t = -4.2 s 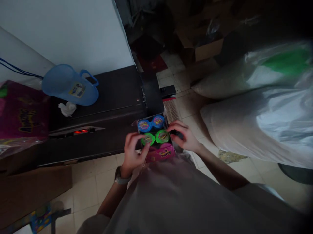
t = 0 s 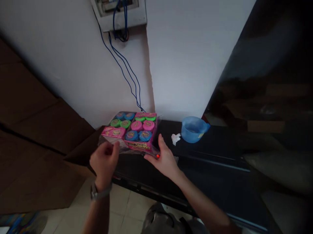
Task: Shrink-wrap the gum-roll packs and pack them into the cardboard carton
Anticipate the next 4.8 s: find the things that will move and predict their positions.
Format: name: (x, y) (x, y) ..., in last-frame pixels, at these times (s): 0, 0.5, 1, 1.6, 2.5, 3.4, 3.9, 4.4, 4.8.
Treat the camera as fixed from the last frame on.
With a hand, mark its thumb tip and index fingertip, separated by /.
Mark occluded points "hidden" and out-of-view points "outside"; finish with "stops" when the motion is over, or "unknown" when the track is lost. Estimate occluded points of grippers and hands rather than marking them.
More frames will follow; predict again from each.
gum-roll pack with green, pink and blue rolls: (142, 130) (144, 145) (201, 208) (257, 213) (263, 214) (264, 214) (260, 210) (262, 211) (268, 213)
left hand: (116, 142)/(112, 151) (121, 156)/(140, 158) (182, 212)/(183, 190) (233, 203)/(227, 196) (245, 203)/(247, 196) (241, 202)/(245, 196) (238, 200)/(246, 198) (241, 197)/(245, 203) (238, 203)/(246, 204)
right hand: (145, 156)/(157, 134) (159, 169)/(157, 151) outside outside (248, 193)/(246, 180) (250, 192)/(241, 176) (263, 221)/(262, 213) (259, 220)/(262, 216) (288, 224)/(283, 216)

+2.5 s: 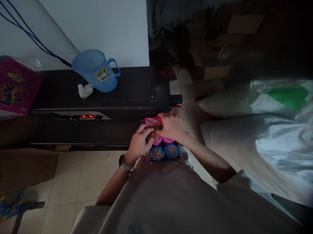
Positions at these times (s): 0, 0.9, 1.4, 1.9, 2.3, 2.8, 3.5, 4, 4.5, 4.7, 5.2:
left hand: (151, 136)/(155, 131) (150, 136)/(155, 131) (148, 135)/(156, 132) (149, 133)/(152, 136) (146, 137)/(151, 136) (157, 143)/(160, 134) (163, 140)/(164, 132) (153, 152)/(155, 140) (158, 160)/(155, 147) stops
right hand: (157, 128)/(159, 119) (158, 127)/(157, 117) (158, 143)/(160, 139) (158, 144)/(161, 140) (170, 140)/(168, 137) (163, 138)/(162, 131) (177, 140)/(173, 131) (177, 148)/(174, 141) (163, 157)/(164, 147) (163, 157)/(163, 147) (163, 155)/(163, 151)

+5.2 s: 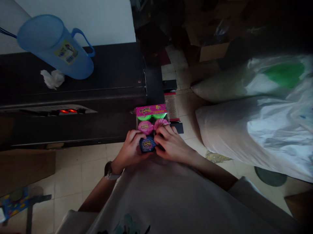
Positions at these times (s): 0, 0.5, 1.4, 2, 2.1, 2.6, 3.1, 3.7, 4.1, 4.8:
left hand: (151, 151)/(147, 138) (152, 152)/(149, 140) (153, 156)/(136, 129) stops
right hand: (156, 146)/(156, 142) (161, 148)/(157, 144) (154, 152)/(150, 134) (157, 148)/(151, 135) (158, 146)/(151, 135) (156, 147)/(151, 135) (157, 147)/(154, 135) (157, 145)/(155, 139) (158, 152)/(159, 134) (157, 147)/(161, 131)

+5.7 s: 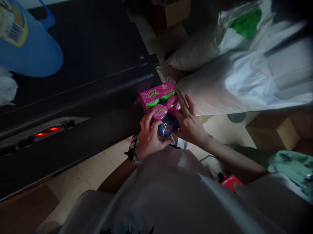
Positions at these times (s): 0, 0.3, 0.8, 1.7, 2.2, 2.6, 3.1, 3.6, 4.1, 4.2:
gum-roll pack with green, pink and blue rolls: (164, 109) (163, 110) (164, 109) (166, 110) (167, 110) (168, 110) (168, 110) (168, 110) (174, 109) (183, 104)
left hand: (175, 139)/(163, 122) (172, 141)/(163, 123) (172, 140)/(162, 122) (168, 137)/(159, 124) (175, 145)/(148, 116) (160, 114)/(153, 105) (152, 109)/(143, 99) (147, 112)/(144, 99) (155, 102)/(158, 96) (166, 94)/(167, 91)
right hand: (176, 125)/(169, 111) (176, 127)/(168, 114) (175, 127)/(170, 118) (176, 132)/(190, 101) (189, 133)/(191, 97) (173, 110)/(168, 105) (175, 95)/(174, 76) (185, 89)/(175, 76) (195, 97)/(177, 92) (207, 91)/(188, 84)

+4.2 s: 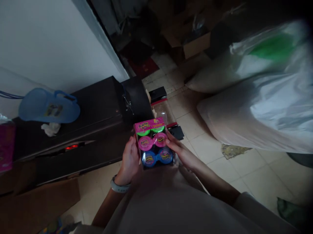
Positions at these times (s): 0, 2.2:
gum-roll pack with green, pink and blue rolls: (154, 143) (159, 112)
right hand: (165, 138)/(160, 125) (205, 110)/(200, 110)

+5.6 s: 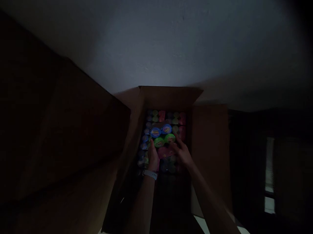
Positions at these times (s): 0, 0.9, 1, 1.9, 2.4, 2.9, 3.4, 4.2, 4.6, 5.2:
gum-roll pack with blue and green rolls and pink label: (163, 139) (171, 143) (172, 143) (176, 146) (177, 147) (178, 148) (177, 145) (178, 148) (175, 147) (174, 145)

